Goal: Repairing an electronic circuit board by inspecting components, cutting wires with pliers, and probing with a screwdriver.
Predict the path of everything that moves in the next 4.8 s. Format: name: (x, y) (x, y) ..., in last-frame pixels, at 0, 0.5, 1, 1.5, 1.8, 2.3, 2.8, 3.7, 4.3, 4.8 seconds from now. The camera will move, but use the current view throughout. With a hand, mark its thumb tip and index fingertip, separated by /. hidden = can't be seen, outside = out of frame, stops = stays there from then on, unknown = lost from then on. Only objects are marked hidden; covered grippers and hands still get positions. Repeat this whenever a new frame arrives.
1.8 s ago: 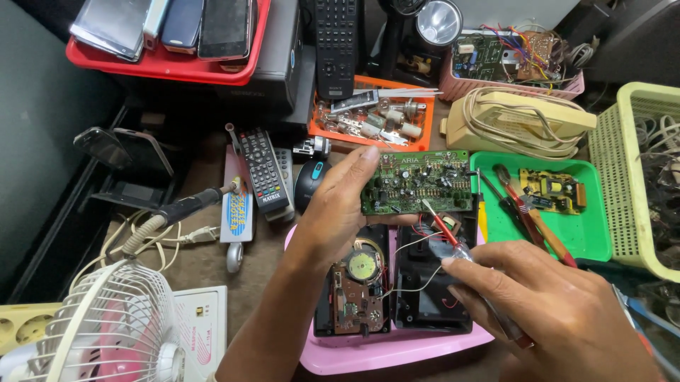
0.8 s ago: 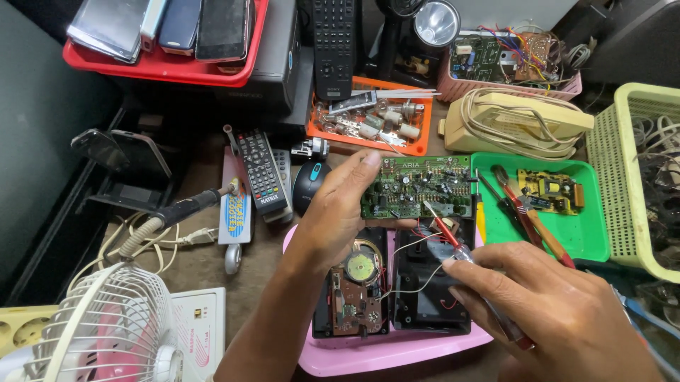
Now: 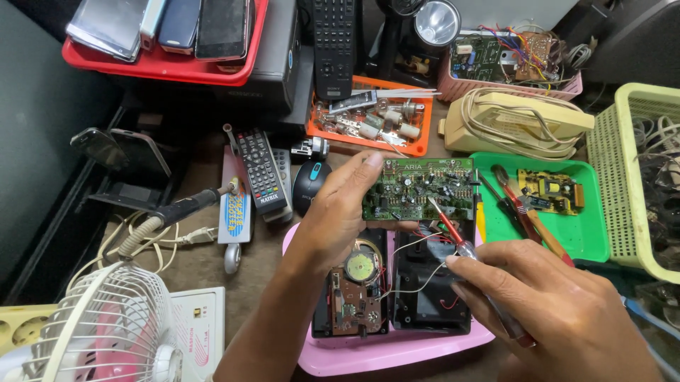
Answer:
red and clear tester screwdriver: (479, 272) (479, 273) (478, 272) (480, 272) (480, 273) (479, 274) (480, 275) (478, 275) (478, 275) (480, 288)
right hand: (468, 294)/(455, 262) (471, 298)/(454, 264) (473, 294)/(452, 264) (475, 296)/(454, 264) (476, 298)/(454, 264) (485, 307)/(454, 267) (479, 299)/(453, 267) (475, 296)/(453, 266) (475, 297)/(452, 266) (474, 311)/(451, 283)

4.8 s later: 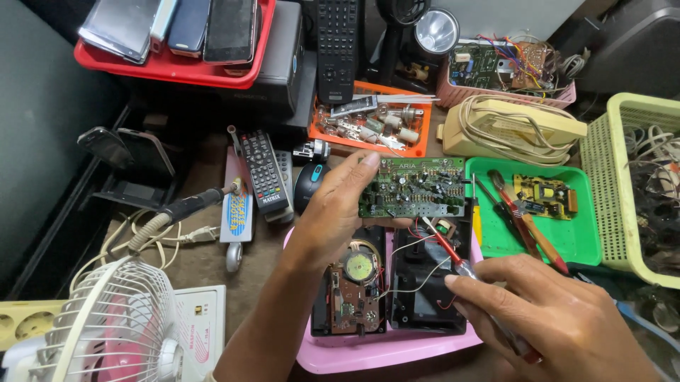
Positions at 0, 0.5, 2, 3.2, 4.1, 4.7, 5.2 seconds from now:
red and clear tester screwdriver: (478, 289) (494, 290) (506, 309) (498, 325) (499, 289) (561, 279) (492, 291)
left hand: (375, 154)/(407, 153) (389, 172)/(402, 163) (404, 196)/(405, 170) (394, 199)/(393, 162) (395, 200)/(395, 164) (402, 205)/(401, 166) (402, 203)/(401, 167)
right hand: (472, 311)/(451, 283) (474, 328)/(471, 287) (498, 328)/(488, 299) (481, 350)/(486, 319) (492, 312)/(483, 286) (533, 288)/(543, 260) (476, 311)/(477, 279)

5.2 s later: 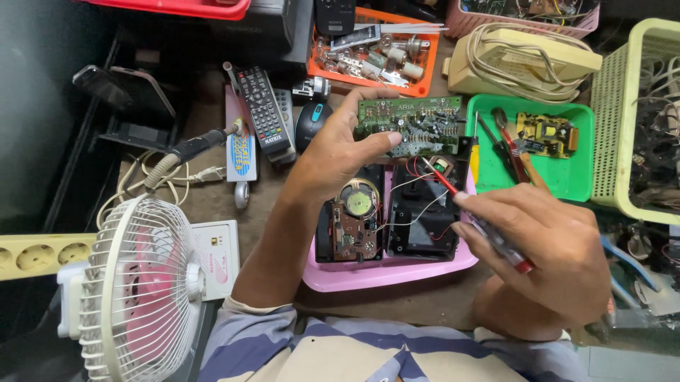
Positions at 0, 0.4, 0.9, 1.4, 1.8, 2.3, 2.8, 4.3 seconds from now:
red and clear tester screwdriver: (475, 213) (443, 212) (438, 208) (456, 209) (461, 212) (478, 207) (485, 207) (457, 218)
left hand: (398, 135)/(400, 98) (372, 94)/(397, 95) (375, 97)/(406, 103) (375, 98)/(408, 105) (379, 100)/(405, 103) stops
right hand: (459, 231)/(462, 203) (437, 230)/(427, 205) (431, 227)/(423, 200) (444, 227)/(441, 203) (446, 230)/(445, 205) (463, 225)/(461, 202) (471, 223)/(469, 199) (442, 235)/(441, 210)

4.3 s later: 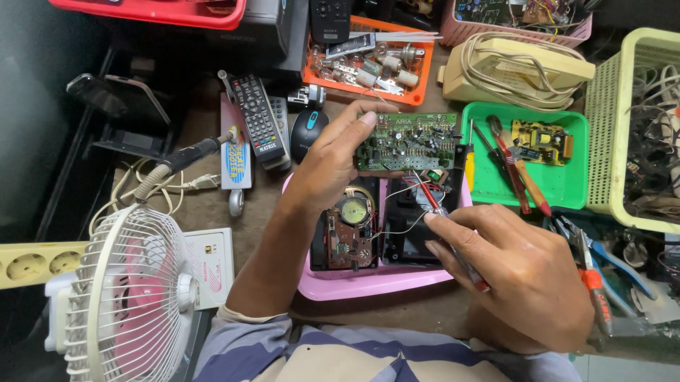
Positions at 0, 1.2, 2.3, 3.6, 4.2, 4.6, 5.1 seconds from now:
red and clear tester screwdriver: (449, 229) (450, 220) (456, 227) (452, 225) (465, 226) (465, 228) (475, 226)
right hand: (435, 247)/(434, 221) (436, 238)/(434, 213) (440, 244)/(441, 219) (437, 245)/(437, 219) (448, 240)/(449, 213) (448, 244)/(448, 216) (460, 245)/(460, 217)

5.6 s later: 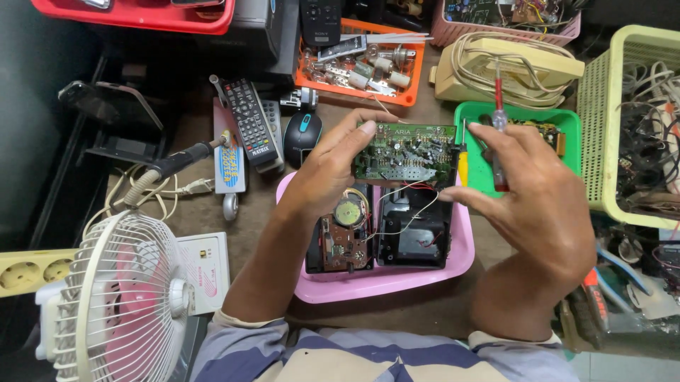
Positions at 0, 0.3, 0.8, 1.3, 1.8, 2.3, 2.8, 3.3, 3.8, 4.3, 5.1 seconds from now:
green ARIA circuit board: (405, 152) (406, 158) (424, 147) (426, 150) (425, 151) (419, 141) (412, 142) (413, 143) stops
red and clear tester screwdriver: (499, 124) (484, 116) (499, 113) (498, 113) (496, 116) (522, 158) (456, 236) (439, 232) (437, 230) stops
left hand: (371, 123)/(397, 124) (371, 126)/(399, 126) (393, 168)/(396, 111) (402, 186)/(400, 117) (400, 189)/(403, 114) (397, 182)/(397, 117) stops
right hand: (445, 197)/(475, 123) (433, 195)/(462, 115) (453, 181)/(476, 111) (461, 182)/(476, 112) (459, 182)/(472, 109) (481, 190)/(501, 143) (434, 254)/(435, 222) (422, 255)/(418, 228) (422, 253)/(416, 227) (420, 251)/(413, 223) (414, 249)/(412, 220)

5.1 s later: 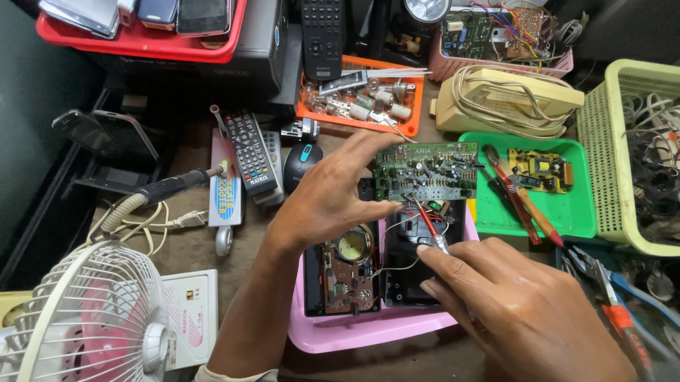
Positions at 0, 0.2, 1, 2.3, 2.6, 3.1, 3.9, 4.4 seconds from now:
red and clear tester screwdriver: (449, 261) (449, 260) (457, 257) (457, 256) (456, 256) (458, 257) (530, 241) (523, 240)
right hand: (430, 287)/(425, 253) (431, 286)/(425, 254) (437, 285)/(433, 254) (437, 285)/(435, 254) (436, 284)/(433, 254) (437, 284)/(434, 255) (503, 266)/(507, 221) (501, 260)/(508, 212)

